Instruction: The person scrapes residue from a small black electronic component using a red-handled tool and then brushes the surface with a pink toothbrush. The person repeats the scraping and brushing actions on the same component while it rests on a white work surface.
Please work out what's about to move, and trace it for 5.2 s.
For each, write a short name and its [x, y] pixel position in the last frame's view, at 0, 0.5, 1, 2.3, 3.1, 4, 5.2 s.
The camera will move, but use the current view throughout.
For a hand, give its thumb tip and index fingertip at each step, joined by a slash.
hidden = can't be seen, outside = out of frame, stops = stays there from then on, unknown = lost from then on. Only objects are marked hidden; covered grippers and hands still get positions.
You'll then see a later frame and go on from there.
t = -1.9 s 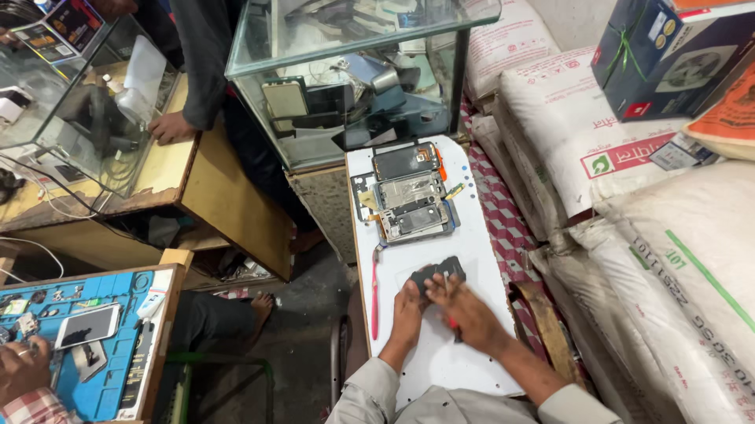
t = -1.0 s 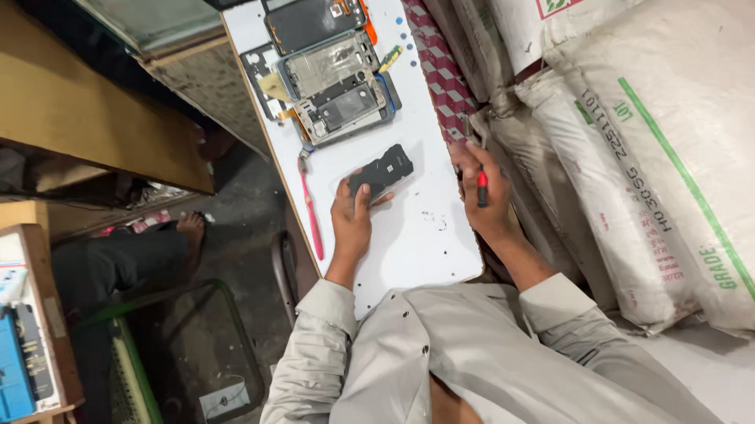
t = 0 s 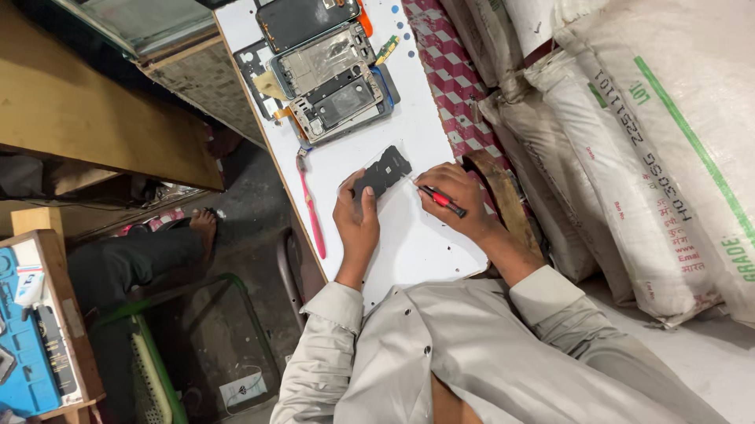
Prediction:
red and black screwdriver: [440, 199] [435, 200] [436, 200] [438, 199] [439, 191] [440, 188] [451, 188]
left hand: [368, 188]/[362, 173] [376, 188]/[378, 185] [379, 184]/[378, 187] [383, 184]/[372, 173] [382, 183]/[375, 185] stops

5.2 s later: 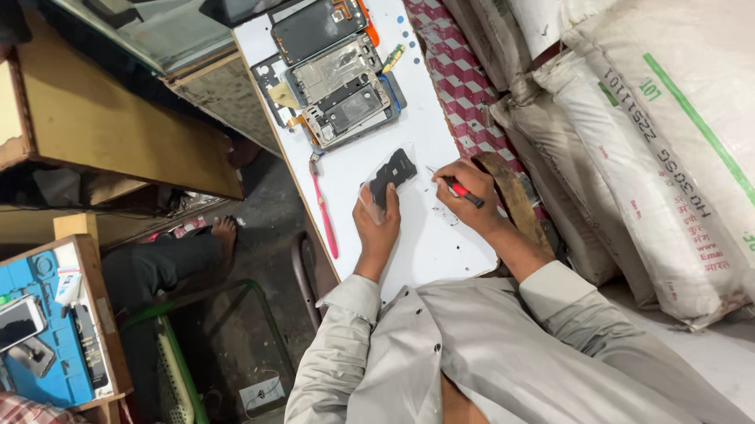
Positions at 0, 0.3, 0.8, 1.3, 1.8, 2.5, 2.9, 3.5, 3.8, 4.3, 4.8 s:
red and black screwdriver: [458, 188] [441, 206] [444, 199] [443, 198] [444, 193] [446, 193] [445, 199] [443, 205] [447, 195] [444, 202] [444, 204]
left hand: [391, 186]/[387, 188] [391, 186]/[385, 184] [390, 191]/[372, 167] [392, 185]/[380, 164] [392, 187]/[377, 164] [394, 185]/[382, 164] [394, 186]/[386, 168] stops
right hand: [438, 183]/[438, 178] [424, 203]/[422, 192] [423, 194]/[422, 182] [425, 192]/[423, 183] [426, 189]/[424, 180] [427, 192]/[426, 183] [426, 195]/[424, 187] stops

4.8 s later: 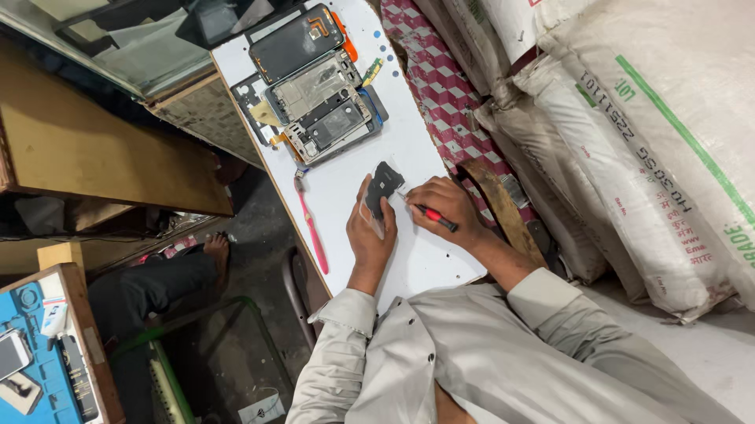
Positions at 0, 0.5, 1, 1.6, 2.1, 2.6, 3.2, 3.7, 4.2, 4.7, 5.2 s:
red and black screwdriver: [432, 214] [434, 213] [431, 213] [436, 206] [431, 217] [433, 217] [436, 208] [436, 203] stops
right hand: [414, 207]/[412, 199] [411, 210]/[411, 203] [413, 208]/[411, 199] [416, 205]/[415, 196] [413, 207]/[413, 200] [416, 205]/[416, 199] [416, 202]/[416, 196] [418, 198]/[418, 191] stops

